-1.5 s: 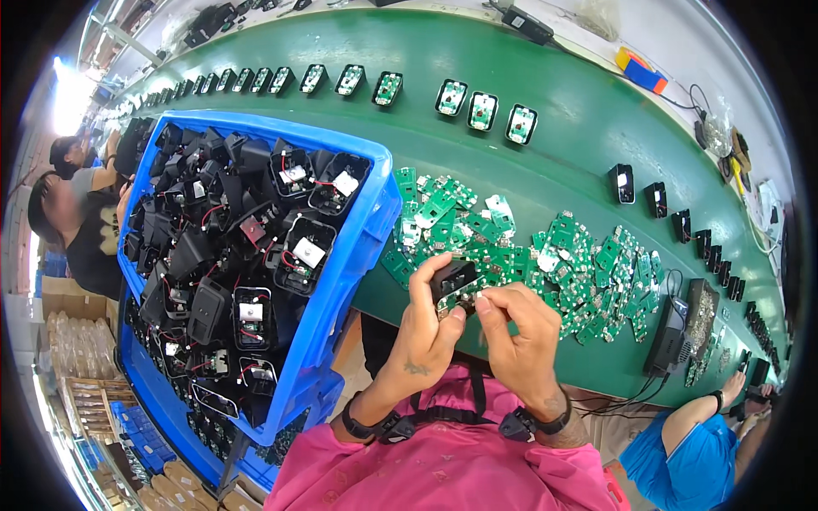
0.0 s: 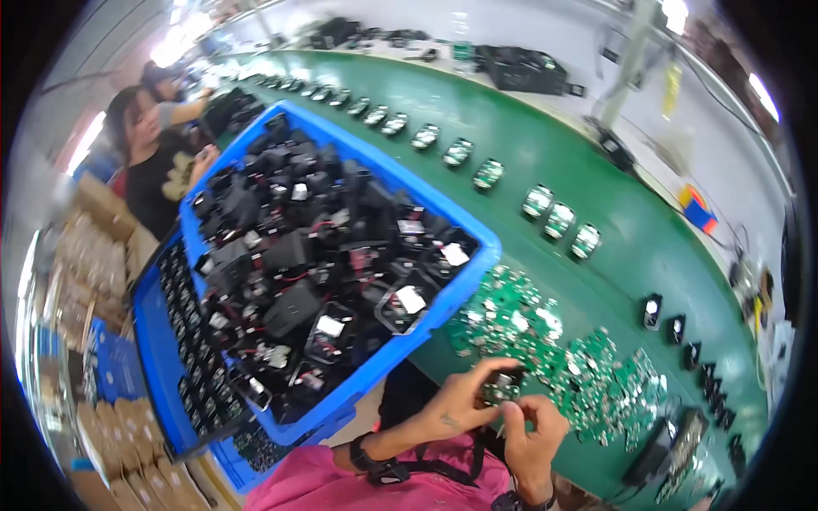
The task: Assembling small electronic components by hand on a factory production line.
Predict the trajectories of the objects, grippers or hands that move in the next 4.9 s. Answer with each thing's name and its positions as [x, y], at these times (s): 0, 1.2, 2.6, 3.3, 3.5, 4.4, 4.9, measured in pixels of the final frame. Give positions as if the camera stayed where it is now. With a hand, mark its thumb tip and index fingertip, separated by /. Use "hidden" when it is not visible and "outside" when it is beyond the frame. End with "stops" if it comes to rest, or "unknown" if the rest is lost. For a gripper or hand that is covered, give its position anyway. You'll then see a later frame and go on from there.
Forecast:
black plastic housing: [504, 382] [512, 370] [507, 370] [540, 344] [603, 257] [594, 248] [594, 248]
green circuit board: [502, 388] [511, 373] [507, 372] [538, 343] [602, 257] [596, 247] [596, 247]
black plastic housing: [652, 312] [652, 312] [652, 312] [652, 312] [652, 312] [568, 382] [545, 397]
left hand: [503, 409]/[510, 363] [497, 385]/[510, 346] [497, 379]/[503, 355] [495, 372]/[498, 347] [494, 391]/[495, 385] [480, 406]/[480, 355] [476, 406]/[477, 370]
right hand: [503, 407]/[515, 406] [516, 380]/[522, 395] [514, 377]/[518, 352] [533, 370]/[546, 325] [597, 280]/[616, 247] [517, 398]/[539, 357] [481, 425]/[487, 418]

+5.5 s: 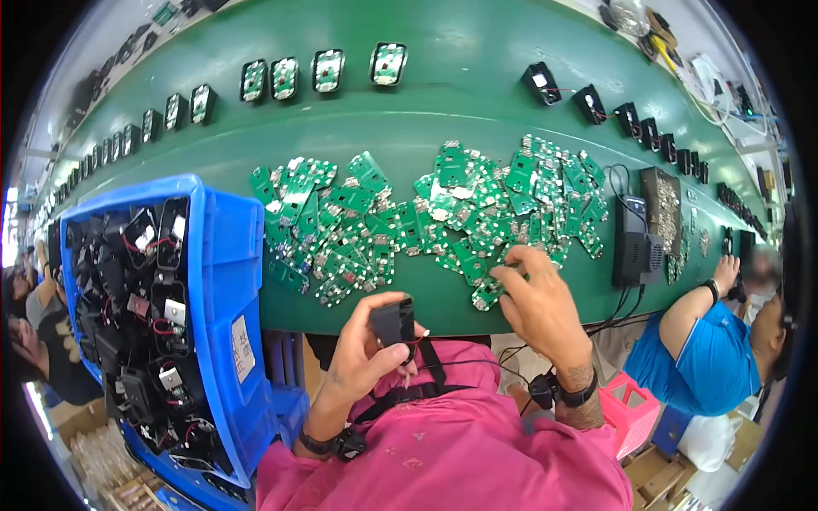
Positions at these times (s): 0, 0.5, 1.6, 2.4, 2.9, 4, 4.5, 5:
black plastic housing: [392, 324] [394, 316] [408, 294] [402, 286] [405, 296] [407, 298] [366, 308] [443, 270]
green circuit board: [487, 294] [480, 299] [412, 309] [415, 306] [411, 316] [412, 316] [376, 315] [455, 286]
left hand: [407, 345]/[398, 297] [417, 337]/[383, 287] [409, 323]/[402, 269] [409, 323]/[383, 258] [406, 334]/[388, 265] [405, 331]/[394, 267] [387, 331]/[351, 273] [434, 311]/[420, 269]
right hand: [511, 298]/[502, 275] [476, 321]/[469, 288] [426, 331]/[424, 297] [439, 315]/[441, 314] [434, 326]/[438, 325] [430, 324]/[429, 322] [395, 315]/[403, 311] [453, 271]/[471, 275]

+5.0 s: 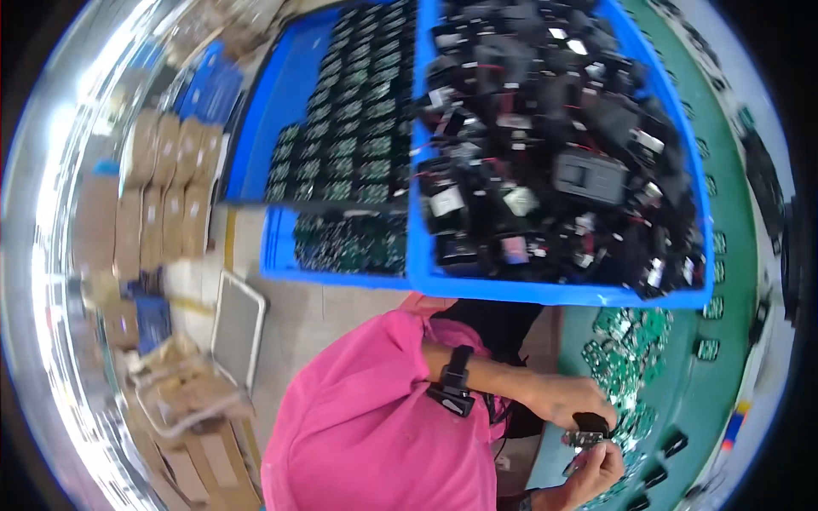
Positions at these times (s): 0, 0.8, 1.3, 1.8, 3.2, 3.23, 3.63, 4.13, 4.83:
black plastic housing: [589, 425] [609, 387] [617, 415] [614, 409] [708, 383] stops
green circuit board: [585, 439] [599, 394] [617, 417] [614, 410] [710, 383] stops
black plastic housing: [674, 442] [674, 442] [674, 442] [674, 442] [676, 431] [676, 431] [591, 393] [588, 348] [638, 375]
left hand: [578, 433]/[610, 425] [578, 385]/[621, 360] [577, 406]/[608, 398] [581, 396]/[600, 387] [596, 399]/[605, 395] [596, 401]/[606, 398] [585, 412]/[618, 382] [600, 349]/[602, 334] [638, 403]/[654, 361]
right hand: [601, 441]/[590, 446] [584, 403]/[570, 419] [587, 407]/[570, 427] [591, 403]/[605, 391] [674, 427]/[696, 432] [672, 432]/[690, 439] [579, 411]/[618, 397] [630, 383]/[641, 377] [621, 425]/[627, 409]

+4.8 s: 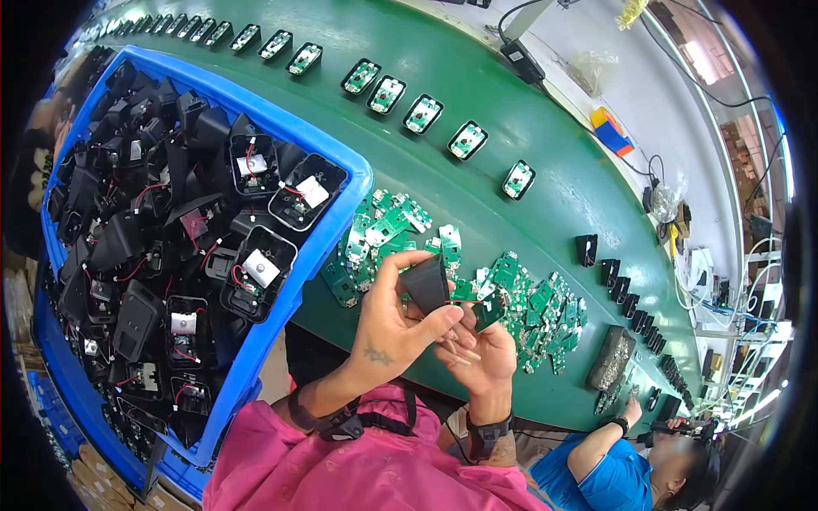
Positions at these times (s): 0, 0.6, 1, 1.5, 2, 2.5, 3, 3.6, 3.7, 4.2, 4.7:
black plastic housing: [427, 285] [440, 297] [448, 300] [456, 296] [440, 295] [485, 329] [477, 350] [474, 352] [473, 340] [462, 337] [448, 342]
green circuit board: [489, 309] [471, 303] [459, 314] [453, 300] [419, 292] [468, 344] [457, 360] [457, 357] [453, 344] [433, 326] [433, 346]
left hand: [453, 310]/[426, 257] [448, 315]/[440, 271] [451, 328]/[449, 278] [441, 316]/[451, 267] [409, 297]/[411, 251] [456, 358]/[467, 287] [441, 373]/[463, 307] [439, 375]/[456, 312] [436, 361]/[455, 306] [425, 354]/[435, 298] [411, 337]/[414, 287]
right hand: [483, 314]/[465, 307] [490, 306]/[472, 312] [484, 309]/[469, 319] [473, 312]/[467, 294] [440, 315]/[435, 304] [482, 363]/[483, 363] [470, 379]/[472, 377] [468, 375]/[468, 374] [457, 361]/[459, 361] [447, 333]/[444, 338] [519, 371]/[509, 370]

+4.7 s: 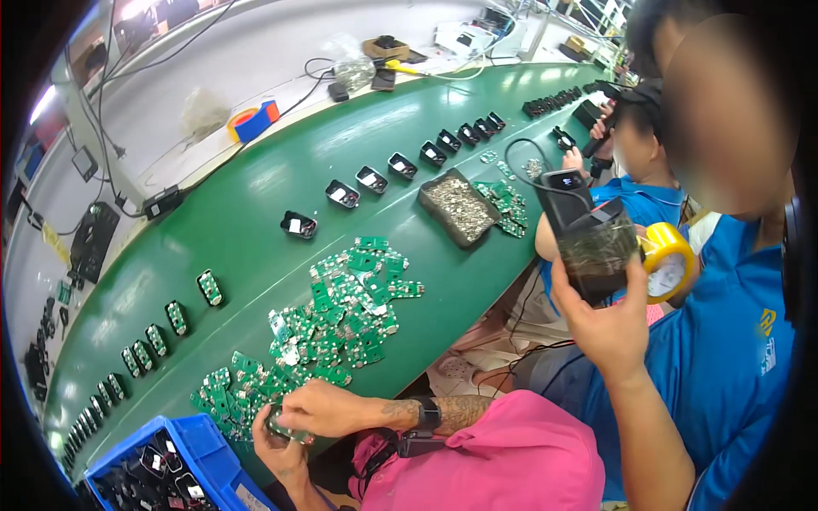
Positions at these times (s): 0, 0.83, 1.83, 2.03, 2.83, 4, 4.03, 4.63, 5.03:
black plastic housing: [281, 423] [275, 417] [270, 417] [271, 415] [275, 410] [312, 404] [312, 405] [298, 407] [287, 407]
green circuit board: [289, 428] [278, 421] [270, 416] [271, 414] [278, 410] [311, 404] [311, 405] [296, 408] [285, 408]
left hand: [298, 426]/[264, 405] [280, 433]/[249, 410] [274, 430]/[252, 408] [277, 430]/[254, 408] [284, 422]/[267, 399] [306, 408]/[305, 396] [305, 408]/[305, 398] [299, 413]/[287, 394] [290, 417]/[273, 396]
right hand: [329, 384]/[333, 385] [326, 403]/[324, 404] [285, 412]/[301, 413] [286, 412]/[302, 415] [289, 407]/[273, 382] [309, 391]/[301, 387] [306, 392]/[299, 390] [296, 396]/[282, 387] [290, 407]/[270, 383]

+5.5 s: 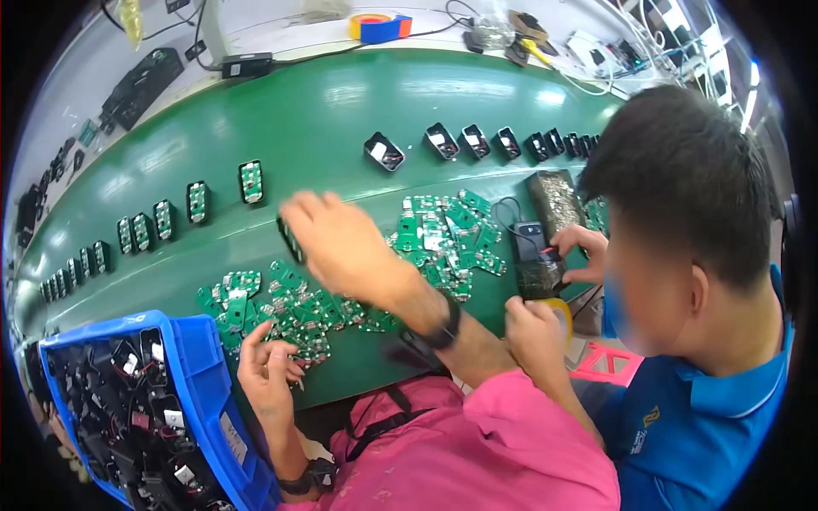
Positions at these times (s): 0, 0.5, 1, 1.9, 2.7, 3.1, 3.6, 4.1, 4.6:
black plastic housing: [291, 239] [312, 162] [307, 164] [299, 168] stops
green circuit board: [289, 239] [310, 162] [306, 163] [298, 166] stops
black plastic housing: [383, 152] [383, 152] [383, 152] [284, 384] [316, 372] [314, 374] [316, 377] [314, 360] [316, 346]
green circuit board: hidden hidden hidden hidden [389, 322] [378, 327] [380, 329] [390, 325] [378, 339]
left hand: [282, 344]/[271, 322] [296, 357]/[293, 338] [296, 356]/[292, 339] [314, 401]/[259, 364] [339, 393]/[298, 347] [339, 392]/[298, 347] [341, 395]/[296, 348] [361, 387]/[299, 333] [356, 374]/[294, 324]
right hand: [318, 249]/[297, 218] [326, 170]/[314, 146] [358, 153]/[370, 121] [303, 397]/[312, 372] [393, 326]/[410, 313] [400, 323]/[411, 313] [408, 321]/[412, 315] [394, 321]/[384, 334] [374, 337]/[374, 355]

